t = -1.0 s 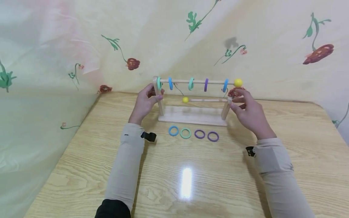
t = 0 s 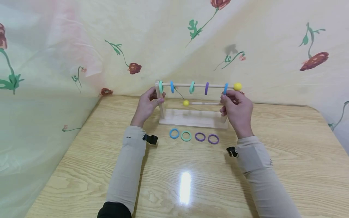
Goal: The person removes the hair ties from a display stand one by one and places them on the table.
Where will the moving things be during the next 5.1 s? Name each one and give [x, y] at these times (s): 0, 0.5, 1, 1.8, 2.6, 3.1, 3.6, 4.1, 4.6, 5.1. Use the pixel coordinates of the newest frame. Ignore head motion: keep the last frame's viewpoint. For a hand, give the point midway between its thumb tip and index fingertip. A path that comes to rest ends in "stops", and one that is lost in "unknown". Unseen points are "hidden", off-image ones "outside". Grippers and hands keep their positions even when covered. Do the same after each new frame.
blue hair tie: [226, 89] [228, 89] [243, 87] [247, 97] [236, 132] [226, 144] stops
right hand: [228, 94] [233, 94] [242, 92] [251, 104] [243, 137] [236, 149] [236, 148] [235, 136] [222, 105] [213, 94]

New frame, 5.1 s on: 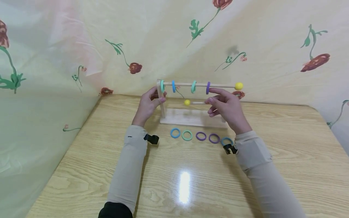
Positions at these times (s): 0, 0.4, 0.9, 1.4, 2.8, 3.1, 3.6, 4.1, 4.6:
purple hair tie: [208, 88] [208, 89] [223, 87] [241, 88] [247, 122] [244, 132] [242, 143] [242, 146] [241, 147]
right hand: [214, 94] [212, 95] [226, 94] [243, 94] [252, 129] [251, 138] [250, 149] [250, 153] [248, 138]

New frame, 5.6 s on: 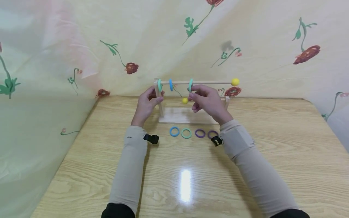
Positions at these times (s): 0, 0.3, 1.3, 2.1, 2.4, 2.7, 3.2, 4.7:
mint green hair tie: [190, 85] [192, 86] [232, 82] [249, 88] [252, 97] [255, 110] [256, 121] [250, 139]
right hand: [195, 92] [197, 94] [233, 87] [251, 93] [254, 103] [258, 116] [262, 127] [257, 144]

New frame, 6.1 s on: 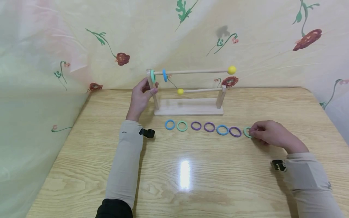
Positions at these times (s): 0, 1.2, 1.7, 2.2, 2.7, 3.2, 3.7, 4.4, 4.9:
blue hair tie: [165, 76] [165, 76] [165, 76] [165, 76] [165, 77] [172, 75] [188, 74] [213, 72] [233, 70]
right hand: [255, 134] [235, 111] [201, 91] [175, 82] [170, 84] [176, 80] [191, 80] [215, 77] [236, 76]

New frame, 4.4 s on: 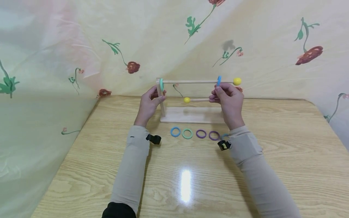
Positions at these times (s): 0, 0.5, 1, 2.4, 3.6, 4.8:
blue hair tie: [219, 81] [238, 80] [249, 93] [273, 132] [271, 136] [268, 142]
right hand: [221, 87] [241, 86] [256, 96] [284, 130] [280, 135] [246, 106]

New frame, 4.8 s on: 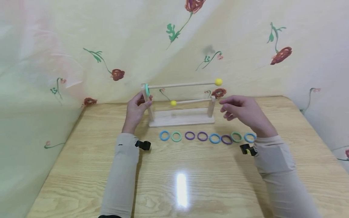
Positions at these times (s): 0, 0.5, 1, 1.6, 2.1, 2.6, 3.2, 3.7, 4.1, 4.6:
mint green hair tie: [147, 90] [147, 90] [147, 90] [147, 90] [152, 89] [163, 85] [177, 84] [196, 83] [209, 83] [222, 82]
right hand: [227, 105] [184, 96] [160, 95] [154, 95] [157, 95] [167, 91] [181, 90] [198, 89] [210, 88] [223, 87]

